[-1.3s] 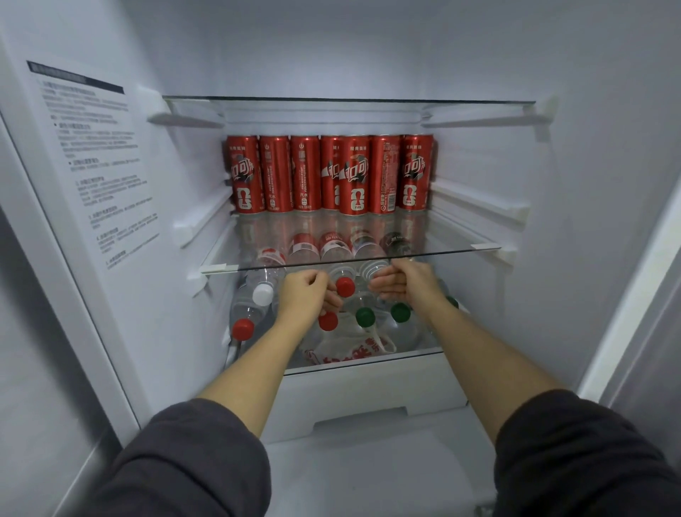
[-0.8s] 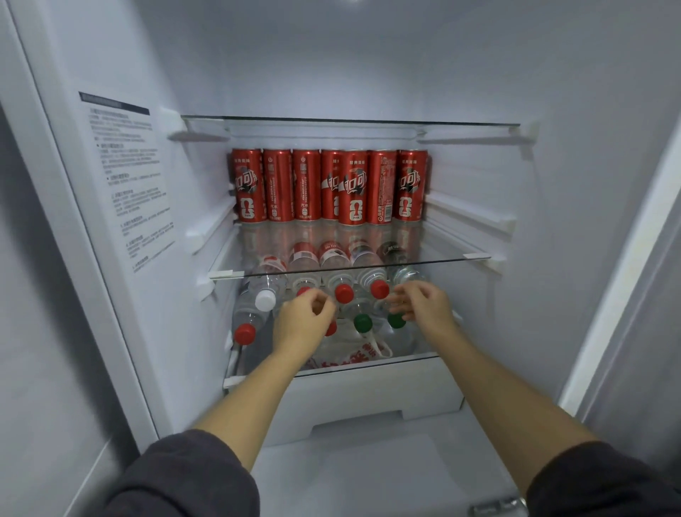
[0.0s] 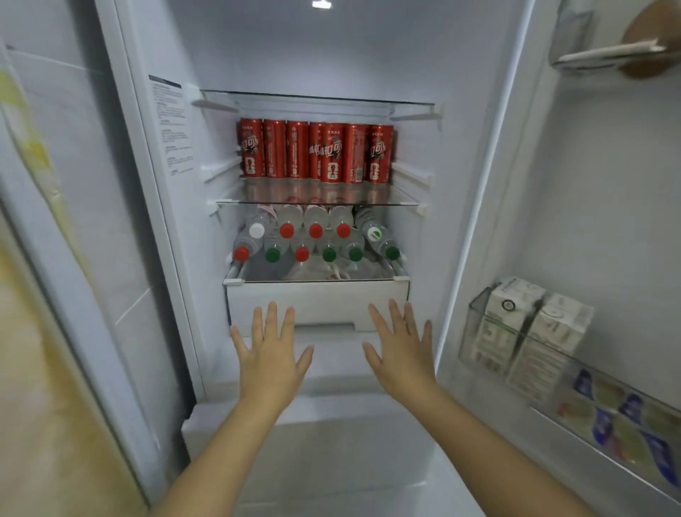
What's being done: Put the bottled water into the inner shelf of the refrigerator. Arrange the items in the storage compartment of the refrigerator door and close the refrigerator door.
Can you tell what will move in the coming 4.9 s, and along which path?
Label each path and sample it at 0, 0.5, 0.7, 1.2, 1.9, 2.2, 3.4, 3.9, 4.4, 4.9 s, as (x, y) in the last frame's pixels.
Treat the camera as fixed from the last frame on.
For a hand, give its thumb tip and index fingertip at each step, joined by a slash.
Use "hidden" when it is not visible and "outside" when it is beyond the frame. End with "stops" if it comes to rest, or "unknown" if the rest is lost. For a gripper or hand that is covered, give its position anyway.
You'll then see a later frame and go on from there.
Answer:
white refrigerator door: (596, 224) (596, 224) (596, 224) (596, 224) (596, 224) (596, 224) (596, 224) outside outside outside
left hand: (311, 338)/(288, 301) (351, 403)/(328, 347) (393, 426)/(373, 363) (609, 511)/(589, 395) outside outside (607, 337)/(567, 281) outside outside unknown
right hand: (368, 337)/(375, 301) (420, 413)/(423, 353) (470, 454)/(471, 382) outside outside outside outside unknown

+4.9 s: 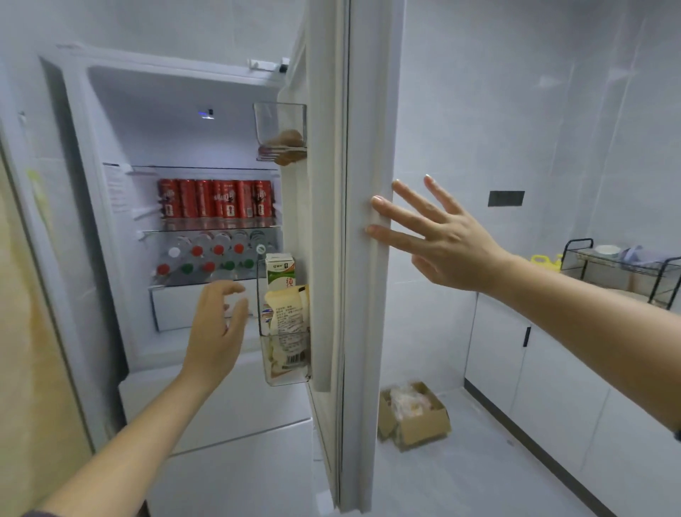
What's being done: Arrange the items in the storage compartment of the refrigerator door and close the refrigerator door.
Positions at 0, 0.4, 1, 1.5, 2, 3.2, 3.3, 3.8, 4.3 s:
white refrigerator door: (340, 229) (328, 232) (301, 229) (248, 219) (202, 203) (198, 189) (198, 189) (203, 189) (205, 189)
left hand: (246, 297)/(248, 290) (348, 289)/(327, 284) (336, 318)/(311, 326) (220, 310)/(196, 323) (120, 291)/(97, 303) (107, 261)/(79, 265) (108, 260)/(81, 263) (110, 256)/(87, 258) (112, 254)/(88, 255)
right hand: (418, 230)/(369, 219) (393, 233)/(343, 218) (375, 238)/(321, 221) (281, 242)/(217, 212) (196, 257)/(132, 228) (195, 250)/(155, 226) stops

